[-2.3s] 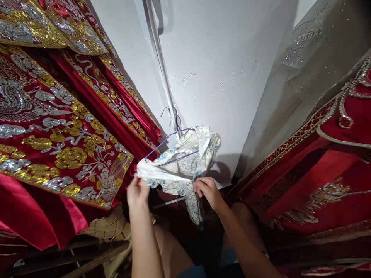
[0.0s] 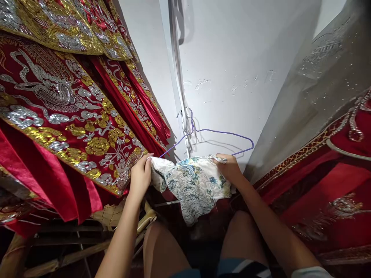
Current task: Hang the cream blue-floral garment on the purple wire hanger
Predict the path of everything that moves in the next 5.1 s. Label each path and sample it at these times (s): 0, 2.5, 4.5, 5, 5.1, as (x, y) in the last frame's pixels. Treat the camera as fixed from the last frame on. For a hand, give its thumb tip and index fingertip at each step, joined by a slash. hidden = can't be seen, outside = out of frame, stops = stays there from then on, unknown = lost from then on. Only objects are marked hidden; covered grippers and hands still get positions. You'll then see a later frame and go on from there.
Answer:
cream blue-floral garment: (194, 184) (199, 177) (184, 191) (182, 186) (180, 187)
purple wire hanger: (197, 142) (191, 137) (189, 145) (184, 139) (183, 139)
right hand: (213, 160)/(223, 164) (241, 144)/(240, 147) (212, 200)/(208, 212) (202, 194)/(209, 206) (203, 194)/(208, 207)

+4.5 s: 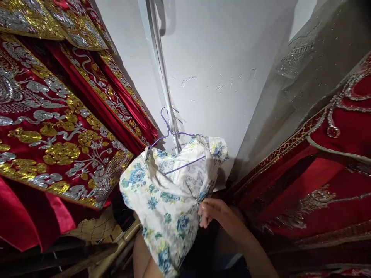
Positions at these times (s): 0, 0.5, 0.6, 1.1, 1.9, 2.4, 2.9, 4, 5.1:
cream blue-floral garment: (173, 197) (171, 190) (170, 192) (165, 181) (178, 168) (179, 168) (177, 172) (181, 181) (197, 175)
purple wire hanger: (175, 148) (171, 141) (170, 142) (170, 145) (170, 145) (170, 145) (170, 145) (170, 145) (182, 149)
right hand: (202, 204)/(199, 216) (192, 197)/(200, 209) (194, 197)/(200, 210) (190, 207)/(192, 217) (190, 205)/(192, 214) (194, 205)/(195, 213) (189, 198)/(189, 192) (184, 157)/(180, 148) (245, 146)/(241, 151)

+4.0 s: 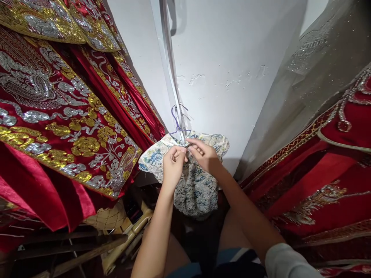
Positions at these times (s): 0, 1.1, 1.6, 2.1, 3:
cream blue-floral garment: (190, 174) (204, 169) (191, 186) (185, 208) (221, 201)
purple wire hanger: (179, 137) (190, 145) (185, 142) stops
left hand: (188, 148)/(188, 153) (172, 151)/(160, 139) unknown
right hand: (193, 151)/(189, 143) (254, 141)/(249, 146) (224, 167)/(223, 172) (189, 185)/(188, 205) (239, 174)/(234, 177)

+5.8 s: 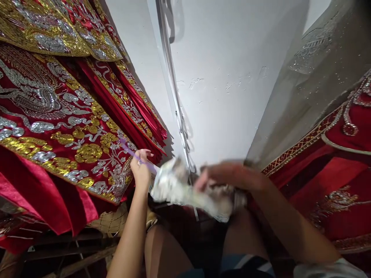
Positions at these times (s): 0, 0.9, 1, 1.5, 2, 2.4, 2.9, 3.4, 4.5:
cream blue-floral garment: (194, 193) (200, 183) (198, 178) (191, 182) (177, 187) (180, 185) (201, 172) (195, 178) (196, 174)
purple wire hanger: (145, 161) (201, 142) (195, 138) (188, 150) (184, 150) stops
left hand: (147, 150)/(153, 154) (152, 184)/(168, 178) (158, 191)/(168, 184) (186, 198)/(177, 190) (177, 201)/(167, 194) (173, 201)/(163, 196) (200, 200)/(201, 204) (205, 201)/(207, 204) (162, 179)/(162, 178)
right hand: (221, 159)/(199, 161) (259, 141)/(252, 144) (252, 134)/(247, 138) (242, 176)/(244, 174) (198, 191)/(201, 201) (200, 190)/(206, 201) (199, 195)/(199, 200) (197, 150)/(196, 155) (207, 189)/(210, 195)

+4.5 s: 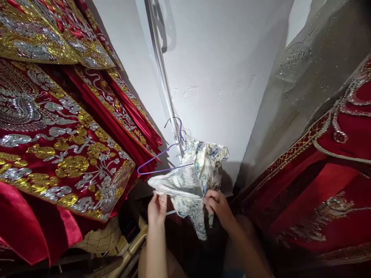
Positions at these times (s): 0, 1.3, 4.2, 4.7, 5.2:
cream blue-floral garment: (192, 182) (185, 213) (152, 208) (177, 202) (172, 199)
left hand: (156, 190)/(156, 188) (158, 221)/(157, 215) unknown
right hand: (203, 199)/(207, 206) (196, 171)/(199, 175) (237, 242)/(208, 202) (214, 212)/(206, 216) (188, 215)/(196, 230)

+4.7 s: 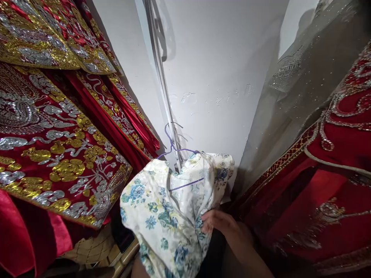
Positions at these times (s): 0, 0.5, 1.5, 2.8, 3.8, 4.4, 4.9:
cream blue-floral garment: (174, 208) (169, 205) (179, 189) (184, 189) (190, 195) (201, 243) (181, 222)
purple wire hanger: hidden (171, 164) (178, 157) stops
right hand: (211, 218)/(203, 223) (185, 223)/(192, 238) (188, 215)/(187, 231) (185, 182)/(184, 194) (197, 213)/(202, 226) (194, 240)/(195, 234) (188, 166)/(185, 168)

